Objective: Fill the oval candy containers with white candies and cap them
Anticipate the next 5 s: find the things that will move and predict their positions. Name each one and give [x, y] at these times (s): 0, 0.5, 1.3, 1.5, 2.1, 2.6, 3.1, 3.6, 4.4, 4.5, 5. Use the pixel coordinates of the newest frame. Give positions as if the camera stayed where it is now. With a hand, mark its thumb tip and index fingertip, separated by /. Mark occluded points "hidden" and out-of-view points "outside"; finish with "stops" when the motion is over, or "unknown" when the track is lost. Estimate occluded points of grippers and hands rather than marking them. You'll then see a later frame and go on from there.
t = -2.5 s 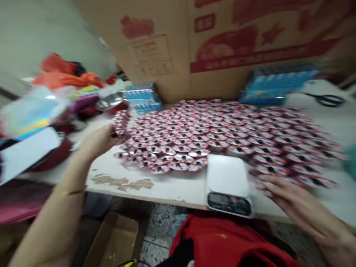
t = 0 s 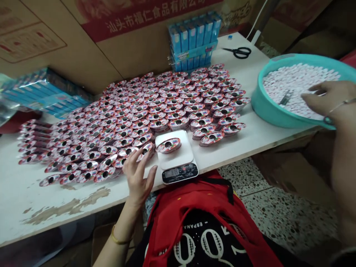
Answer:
handful of white candies: hidden [293, 108] [168, 143] [167, 144] [172, 142] [165, 142] [181, 140] hidden hidden hidden hidden
handful of white candies: hidden hidden hidden hidden hidden hidden hidden hidden hidden [271, 95] [241, 100]
left hand: [154, 166]/[150, 152] [145, 177]/[142, 169] [145, 176]/[142, 170] [145, 176]/[141, 170] [143, 177]/[142, 171] [144, 176]/[143, 171] stops
right hand: [300, 98]/[301, 101] [282, 105]/[296, 105] [170, 146]/[166, 145] [168, 145]/[163, 144] [170, 141]/[170, 144] [165, 141]/[165, 144] [177, 137]/[181, 133] [170, 133]/[172, 135] [254, 97]/[266, 100] [253, 93]/[265, 99] [221, 101]/[222, 104]

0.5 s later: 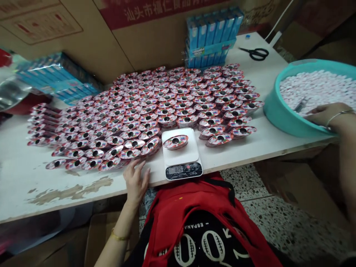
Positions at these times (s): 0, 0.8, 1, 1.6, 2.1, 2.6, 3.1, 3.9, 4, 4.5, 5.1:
handful of white candies: [308, 116] [175, 139] [174, 140] [181, 138] [173, 138] [191, 137] hidden hidden hidden hidden hidden
handful of white candies: hidden hidden hidden hidden hidden hidden hidden hidden [287, 100] [259, 101] [199, 149]
right hand: [296, 112]/[311, 113] [177, 142]/[173, 141] [175, 141]/[170, 139] [178, 137]/[178, 139] [173, 136]/[173, 140] [188, 133]/[191, 130] [180, 129]/[182, 131] [268, 101]/[280, 105] [267, 96]/[280, 103] [238, 101]/[237, 104] [195, 143]/[192, 139]

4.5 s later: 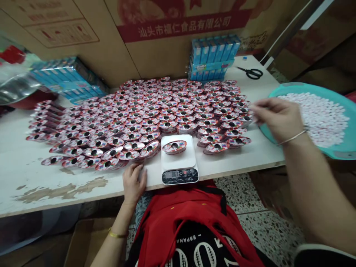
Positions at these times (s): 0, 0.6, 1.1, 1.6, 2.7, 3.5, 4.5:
handful of white candies: [253, 113] [197, 153] [215, 168] [200, 170] [193, 168] [218, 168] [189, 155]
left hand: [145, 170]/[143, 165] [144, 172]/[142, 167] [178, 156]/[174, 137] [176, 154]/[177, 146] [192, 171]/[193, 169] [167, 143]/[169, 138] [158, 149]/[158, 137]
right hand: [234, 112]/[234, 114] [193, 147]/[191, 143] [214, 165]/[212, 158] [204, 160]/[197, 162] [198, 155]/[189, 153] [223, 157]/[219, 158] [191, 145]/[186, 142]

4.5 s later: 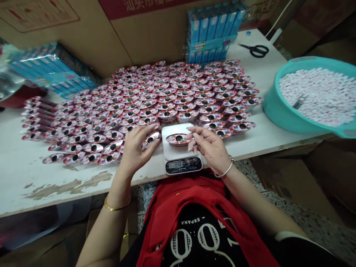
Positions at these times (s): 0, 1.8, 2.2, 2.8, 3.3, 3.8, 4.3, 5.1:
oval pink candy container: [33, 136] [26, 140] [17, 145] [180, 135] [176, 136] stops
handful of white candies: [192, 143] hidden hidden [213, 153] [179, 132] hidden hidden hidden
handful of white candies: hidden hidden hidden hidden hidden hidden [292, 100] [174, 132]
left hand: [159, 140]/[158, 127] [28, 146]/[30, 142] [14, 147]/[14, 149] [183, 139]/[184, 125] [153, 156]/[150, 146] [146, 167]/[145, 164] stops

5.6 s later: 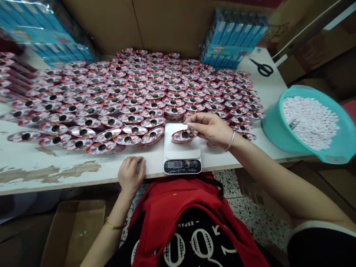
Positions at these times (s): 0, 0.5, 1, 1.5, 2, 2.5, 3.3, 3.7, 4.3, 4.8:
oval pink candy container: [183, 136] [183, 136] [183, 136] [183, 136] [183, 136] [183, 136] [184, 135] [190, 140] [186, 139] [185, 139]
handful of white candies: [189, 128] [193, 128] [188, 132] [205, 128] hidden hidden [206, 161] [197, 153] [192, 155] [198, 154]
left hand: [144, 162]/[143, 158] [144, 162]/[143, 158] [144, 161]/[143, 158] [144, 161]/[143, 158] [143, 161]/[142, 159] [143, 161]/[143, 159] [176, 154]/[167, 134] [184, 146]/[189, 139] [178, 148]/[187, 144] [179, 145]/[181, 135]
right hand: [185, 125]/[185, 126] [189, 117]/[189, 123] [188, 132]/[181, 134] [204, 123]/[202, 125] [191, 140]/[190, 127] [190, 129]/[191, 131] [208, 152]/[201, 153] [200, 142]/[195, 145] [194, 145]/[191, 144] [198, 147]/[196, 146]

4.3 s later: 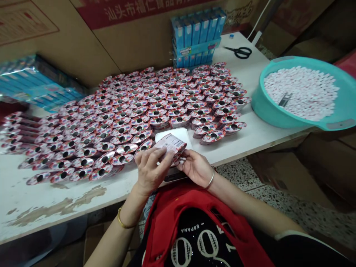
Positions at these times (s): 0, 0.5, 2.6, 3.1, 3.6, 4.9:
oval pink candy container: [171, 147] [172, 147] [21, 184] [25, 176] stops
oval pink candy container: [15, 149] [15, 149] [15, 149] [1, 154] [3, 148] [173, 144]
handful of white candies: [182, 161] [186, 159] hidden hidden hidden [194, 174]
left hand: [168, 157]/[173, 152] [169, 153]/[168, 144] [14, 189]/[14, 181] [16, 158]/[19, 155] [21, 153]/[13, 152] [145, 190]/[144, 186]

